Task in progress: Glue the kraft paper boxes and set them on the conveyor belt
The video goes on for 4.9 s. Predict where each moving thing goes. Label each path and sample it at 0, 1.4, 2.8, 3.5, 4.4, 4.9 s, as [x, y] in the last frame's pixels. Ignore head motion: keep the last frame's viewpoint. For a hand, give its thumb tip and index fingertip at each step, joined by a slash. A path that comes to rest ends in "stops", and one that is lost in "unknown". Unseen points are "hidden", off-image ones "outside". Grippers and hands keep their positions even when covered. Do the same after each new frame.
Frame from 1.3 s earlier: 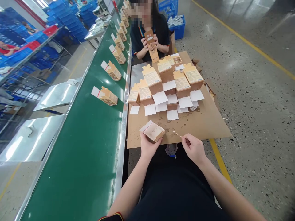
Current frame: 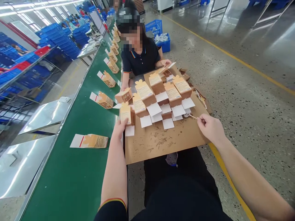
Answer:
cotton glue swab: [194, 117] [159, 142] [186, 135] [191, 135] [191, 114] [160, 151]
kraft paper box: [126, 114] [133, 140] [99, 111] stops
kraft paper box: hidden hidden [124, 89] [129, 101] [143, 137] [144, 138]
left hand: [128, 118]/[127, 118] [148, 142]/[136, 138] [102, 159]/[94, 163] [128, 102]/[127, 104] [150, 144]/[143, 136] [149, 143]/[141, 136]
right hand: [198, 119]/[201, 125] [164, 144]/[167, 150] [189, 137]/[193, 143] [196, 138]/[198, 145] [194, 116]/[199, 120] [164, 151]/[168, 158]

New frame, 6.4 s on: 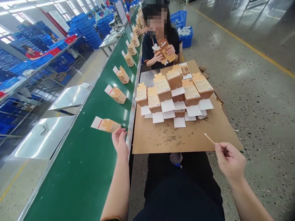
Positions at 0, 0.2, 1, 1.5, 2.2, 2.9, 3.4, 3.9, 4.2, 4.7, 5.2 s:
cotton glue swab: [210, 139] [207, 136] [204, 116] [166, 150] [184, 145] [181, 140] [199, 140] [208, 133] [204, 116] [192, 130] [166, 149]
kraft paper box: [142, 94] [143, 101] [148, 133] [150, 133] [158, 142] [103, 135] [106, 126] stops
kraft paper box: hidden hidden hidden hidden [141, 94] [141, 94] [141, 94] [138, 96] [133, 122] [147, 131] [147, 132]
right hand: [216, 143]/[215, 150] [212, 140]/[213, 148] [207, 118]/[211, 121] [170, 151]/[173, 159] [189, 148]/[192, 157] [185, 142]/[188, 150] [204, 144]/[205, 152] [213, 137]/[215, 145] [205, 118]/[209, 122] [195, 133]/[198, 139] [170, 150]/[173, 157]

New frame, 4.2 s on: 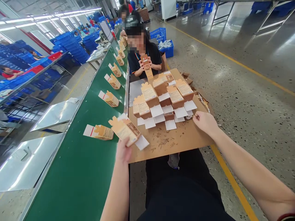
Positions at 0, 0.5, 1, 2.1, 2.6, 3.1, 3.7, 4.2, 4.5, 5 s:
cotton glue swab: [193, 116] [184, 130] [163, 153] [180, 143] [194, 138] [197, 132] [193, 116] [195, 116] [194, 115] [162, 154]
kraft paper box: [126, 131] [140, 138] [141, 139] [105, 150] [113, 97] stops
kraft paper box: hidden hidden [134, 99] [134, 99] [134, 99] [129, 99] [140, 140] [143, 137] stops
left hand: [130, 134]/[126, 128] [147, 143]/[141, 138] [149, 144]/[140, 139] [125, 146]/[106, 151] [115, 140]/[108, 140] [129, 103]/[128, 106] [147, 147]/[139, 138] [151, 146]/[144, 139] stops
right hand: [194, 117]/[198, 120] [187, 133]/[190, 138] [167, 154]/[170, 161] [184, 145]/[187, 153] [197, 140]/[200, 148] [201, 134]/[203, 142] [195, 118]/[198, 121] [196, 118]/[201, 122] [196, 115]/[202, 118] [167, 155]/[171, 162]

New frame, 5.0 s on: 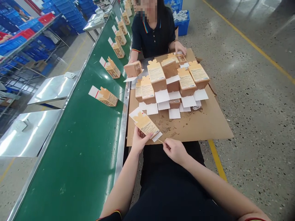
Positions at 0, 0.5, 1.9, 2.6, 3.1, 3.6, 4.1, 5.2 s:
cotton glue swab: [161, 141] [172, 135] [199, 129] [199, 107] [208, 109] [158, 140] [174, 134] [197, 132]
kraft paper box: [146, 124] [149, 129] [111, 75] stops
kraft paper box: [133, 69] [133, 69] [133, 69] [126, 117] [141, 121] [142, 122] [147, 130] [96, 122]
left hand: [152, 133]/[144, 124] [156, 137]/[144, 128] [119, 100]/[118, 100] [129, 124]/[127, 116] [145, 128]/[140, 122] [148, 130]/[141, 124] [153, 137]/[141, 130] [109, 134]/[96, 136]
right hand: [165, 142]/[168, 149] [177, 138]/[179, 145] [203, 132]/[205, 140] [200, 109]/[204, 113] [210, 115]/[213, 121] [162, 141]/[164, 148] [179, 137]/[181, 144] [201, 135]/[202, 143]

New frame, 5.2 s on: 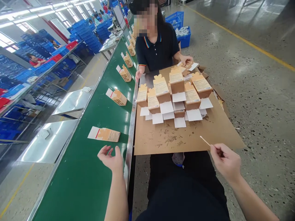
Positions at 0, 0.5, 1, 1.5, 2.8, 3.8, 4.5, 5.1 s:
cotton glue swab: [205, 141] [210, 120] [204, 114] [167, 148] [186, 140] [217, 130] [205, 115] [164, 148]
kraft paper box: [142, 95] [140, 94] [139, 132] [146, 132] [108, 142] [120, 113] stops
kraft paper box: hidden hidden hidden hidden [134, 101] hidden [130, 136] [145, 131]
left hand: [117, 142]/[106, 143] [140, 97]/[139, 100] [142, 138]/[138, 129] [153, 138]/[146, 132] [123, 140]/[105, 139] unknown
right hand: [210, 144]/[211, 153] [213, 123]/[217, 129] [205, 116]/[209, 119] [173, 153]/[176, 160] [191, 144]/[192, 152] [219, 133]/[222, 142] [207, 116]/[213, 121] [168, 150]/[171, 158]

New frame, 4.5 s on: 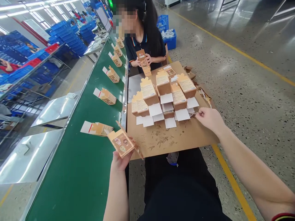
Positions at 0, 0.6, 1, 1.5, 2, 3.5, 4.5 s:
cotton glue swab: [194, 114] [159, 150] [163, 143] [173, 141] [174, 137] [196, 113] [172, 143]
kraft paper box: [122, 142] [137, 136] [139, 137] [146, 142] [95, 144] [101, 113] [101, 113]
kraft paper box: hidden hidden [130, 99] [130, 99] [130, 99] [138, 138] [147, 143]
left hand: [116, 149]/[124, 136] [144, 140]/[137, 134] [148, 142]/[137, 135] [154, 147]/[140, 141] [109, 143]/[89, 148] [143, 143]/[140, 137] [156, 150]/[143, 144]
right hand: [196, 114]/[202, 118] [163, 152]/[165, 159] [168, 145]/[171, 153] [178, 145]/[181, 152] [179, 140]/[183, 147] [199, 114]/[205, 119] [178, 146]/[181, 154]

